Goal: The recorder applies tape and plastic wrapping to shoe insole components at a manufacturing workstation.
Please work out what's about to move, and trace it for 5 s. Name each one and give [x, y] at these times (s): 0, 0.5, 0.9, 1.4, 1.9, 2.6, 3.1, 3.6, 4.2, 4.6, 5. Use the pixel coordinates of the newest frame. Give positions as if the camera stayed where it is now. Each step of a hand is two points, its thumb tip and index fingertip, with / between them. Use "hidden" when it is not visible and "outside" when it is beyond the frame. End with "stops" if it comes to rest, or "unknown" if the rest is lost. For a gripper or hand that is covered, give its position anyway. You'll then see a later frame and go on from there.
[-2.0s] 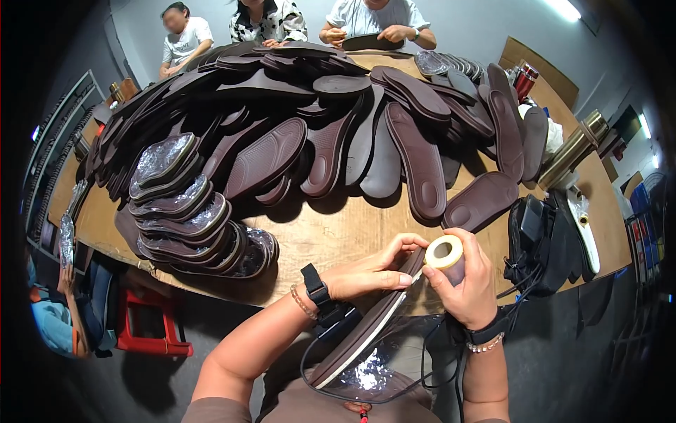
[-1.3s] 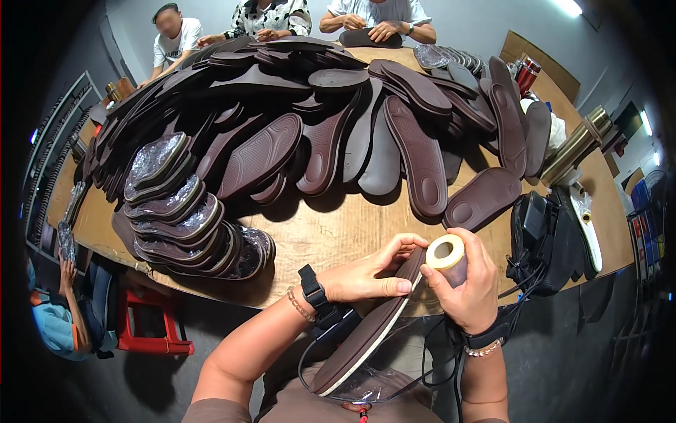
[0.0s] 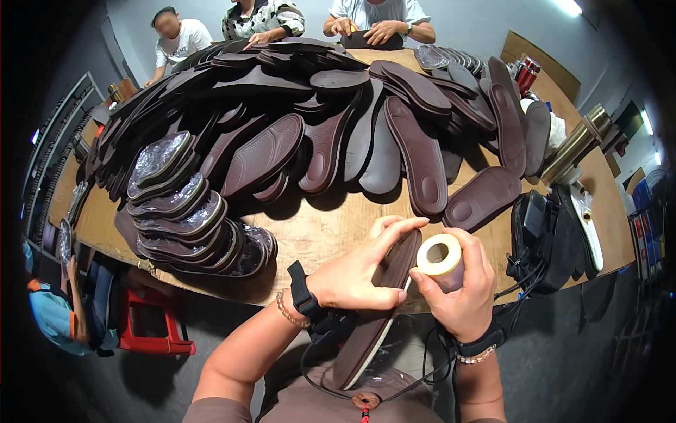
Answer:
brown shoe insole: [378, 312] [374, 318] [374, 319] [375, 320] [379, 320] [377, 320] [377, 322] [380, 326] [381, 320] [383, 322] [386, 328]
roll of yellow tape with plastic film: [443, 261] [436, 278] [437, 274] [435, 279] [441, 265] [442, 266] [442, 276] [448, 258] [438, 263] [457, 259] [450, 262]
left hand: [405, 304]/[420, 224] [389, 316]/[412, 235] [389, 314]/[412, 238] [394, 312]/[409, 241] [399, 323]/[411, 243] [397, 320]/[408, 245] [397, 319]/[396, 255] [399, 325]/[400, 258] [405, 318]/[388, 251] [404, 340]/[391, 261] [406, 349]/[394, 266]
right hand: [411, 270]/[447, 235] [403, 297]/[438, 248] [405, 287]/[443, 244] [402, 295]/[436, 246] [415, 283]/[444, 240] [416, 280]/[446, 240] [421, 304]/[443, 245] [415, 276]/[453, 229] [413, 281]/[439, 226] [426, 283]/[457, 230] [423, 280]/[452, 235]

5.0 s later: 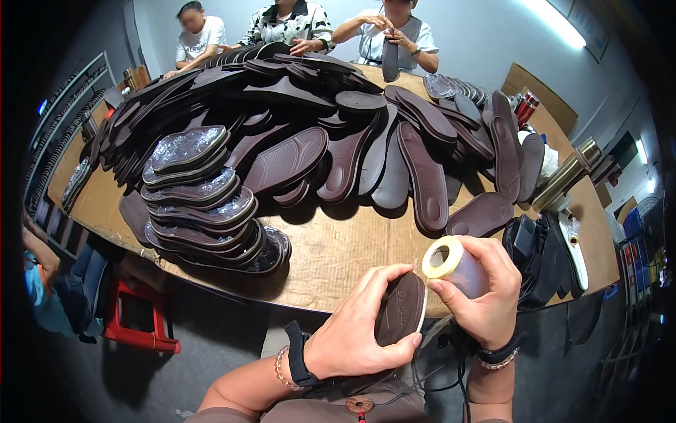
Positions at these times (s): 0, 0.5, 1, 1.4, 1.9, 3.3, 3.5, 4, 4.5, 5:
brown shoe insole: [397, 323] [475, 353] [411, 287] [402, 278] [399, 284] [393, 286] [393, 287] [385, 290] [368, 271] [359, 265]
roll of yellow tape with plastic film: [455, 265] [556, 269] [487, 276] [478, 278] [487, 262] [490, 270] [484, 267] [471, 279] [428, 305] [409, 324]
left hand: [415, 342]/[405, 269] [471, 388]/[506, 251] [408, 315]/[451, 246] [413, 318]/[432, 228] [405, 330]/[432, 243] [399, 333]/[427, 240] [399, 335]/[428, 243] [396, 342]/[425, 257] [380, 340]/[396, 264] [366, 346]/[378, 284]
right hand: [431, 280]/[458, 243] [510, 307]/[562, 226] [449, 287]/[498, 243] [439, 303]/[486, 237] [443, 280]/[499, 233] [438, 284]/[509, 241] [437, 283]/[504, 240] [430, 294]/[487, 252] [399, 324]/[441, 281] [388, 353]/[404, 295]

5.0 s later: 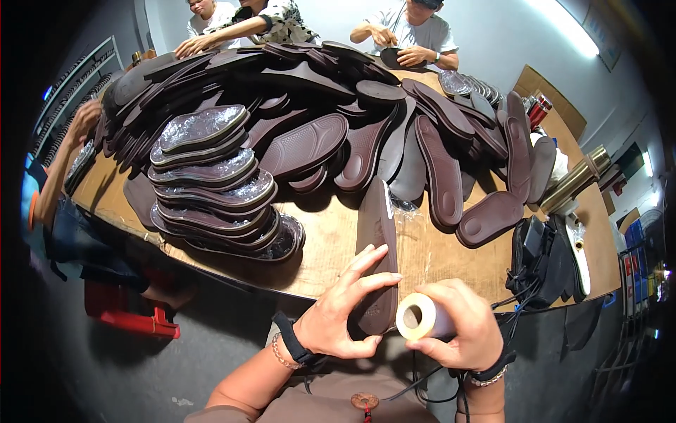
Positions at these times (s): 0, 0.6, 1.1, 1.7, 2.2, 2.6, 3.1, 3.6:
roll of yellow tape with plastic film: [426, 318] [434, 284] [425, 290] [411, 294] [420, 273] [415, 273] [411, 272] [418, 257]
left hand: [379, 340]/[396, 277] [374, 338]/[396, 273] [370, 337]/[396, 278] [382, 321]/[380, 251] [382, 322]/[381, 250] unknown
right hand: [403, 347]/[423, 289] [405, 303]/[440, 259] [398, 308]/[430, 263] [392, 314]/[413, 262] [399, 290]/[424, 247] [394, 289]/[421, 248] [393, 290]/[416, 238] [399, 272]/[421, 234]

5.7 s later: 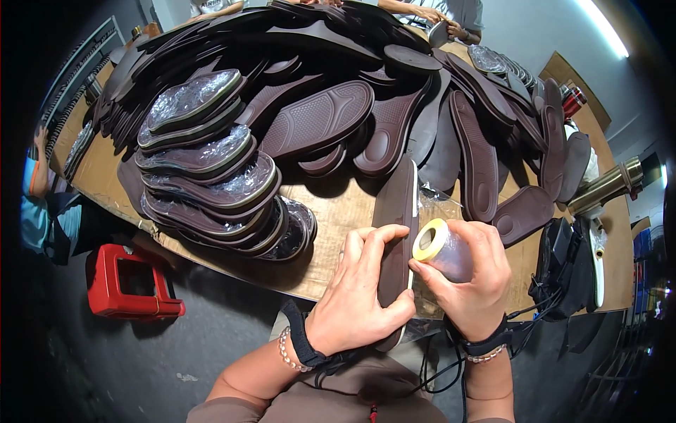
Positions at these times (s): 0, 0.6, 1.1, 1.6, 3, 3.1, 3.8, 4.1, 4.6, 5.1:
roll of yellow tape with plastic film: [443, 249] [441, 250] [446, 226] [443, 228] [453, 207] [452, 206] [442, 210] stops
left hand: [401, 295]/[400, 228] [407, 270]/[389, 208] [410, 276]/[391, 209] [406, 276]/[391, 208] [408, 259]/[388, 192] stops
right hand: [420, 262]/[451, 225] [424, 264]/[442, 217] [423, 240]/[452, 202] [421, 241]/[449, 205] [434, 226]/[449, 191] [432, 225]/[449, 188] [422, 224]/[446, 186] [424, 223]/[448, 187] unknown

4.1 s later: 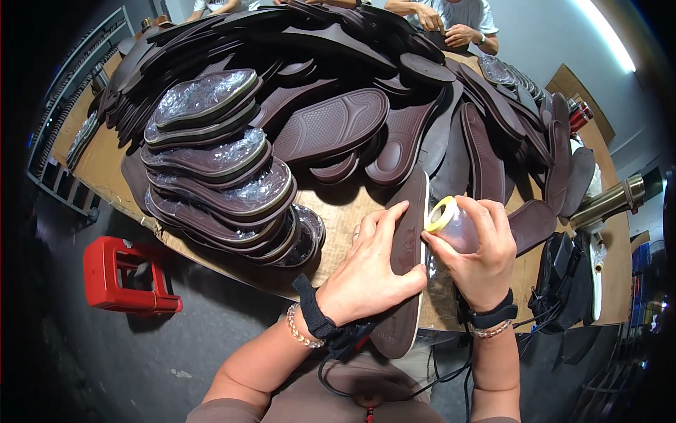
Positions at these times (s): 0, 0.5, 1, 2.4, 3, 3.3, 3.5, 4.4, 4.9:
roll of yellow tape with plastic film: [452, 223] [451, 223] [451, 223] [449, 226] [453, 224] [455, 227] [463, 206] [449, 203] [452, 209]
left hand: [417, 272]/[398, 203] [414, 271]/[397, 204] [417, 268]/[397, 201] [412, 269]/[395, 202] [421, 246]/[397, 185] [419, 248]/[398, 182] [419, 249]/[399, 182] [418, 247]/[404, 173] [420, 237]/[413, 170]

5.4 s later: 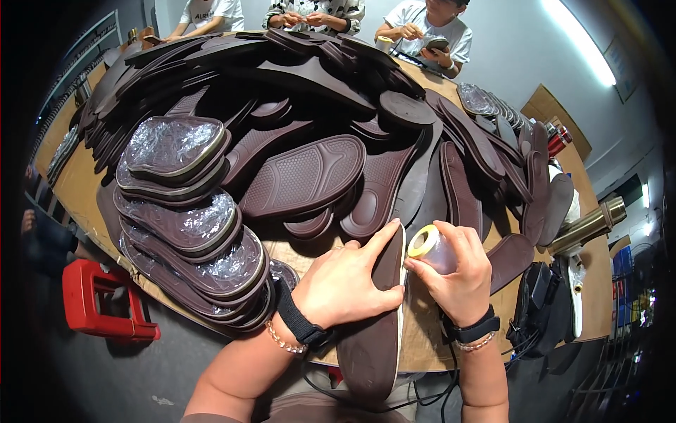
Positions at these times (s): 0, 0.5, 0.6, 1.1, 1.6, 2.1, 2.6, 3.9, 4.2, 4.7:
brown shoe insole: [376, 315] [376, 316] [376, 316] [373, 311] [366, 380] [364, 382] [363, 382] [385, 379] [387, 376] [377, 384]
roll of yellow tape with plastic film: [432, 249] [428, 249] [429, 248] [426, 252] [434, 336] [439, 341] [436, 340] [446, 334] [446, 329] [444, 346]
left hand: [393, 291]/[388, 220] [395, 291]/[387, 220] [396, 290]/[388, 216] [402, 276]/[381, 207] [390, 363]/[404, 272] [390, 362]/[399, 276] [390, 361]/[396, 276] [408, 351]/[398, 285] [412, 347]/[404, 281] [407, 355]/[408, 292]
right hand: [410, 261]/[437, 225] [406, 262]/[435, 227] [406, 261]/[435, 226] [403, 263]/[436, 231] [413, 350]/[436, 308] [414, 349]/[452, 318] [410, 347]/[450, 317] [418, 337]/[452, 316] [424, 328]/[452, 311] [432, 355]/[441, 332]

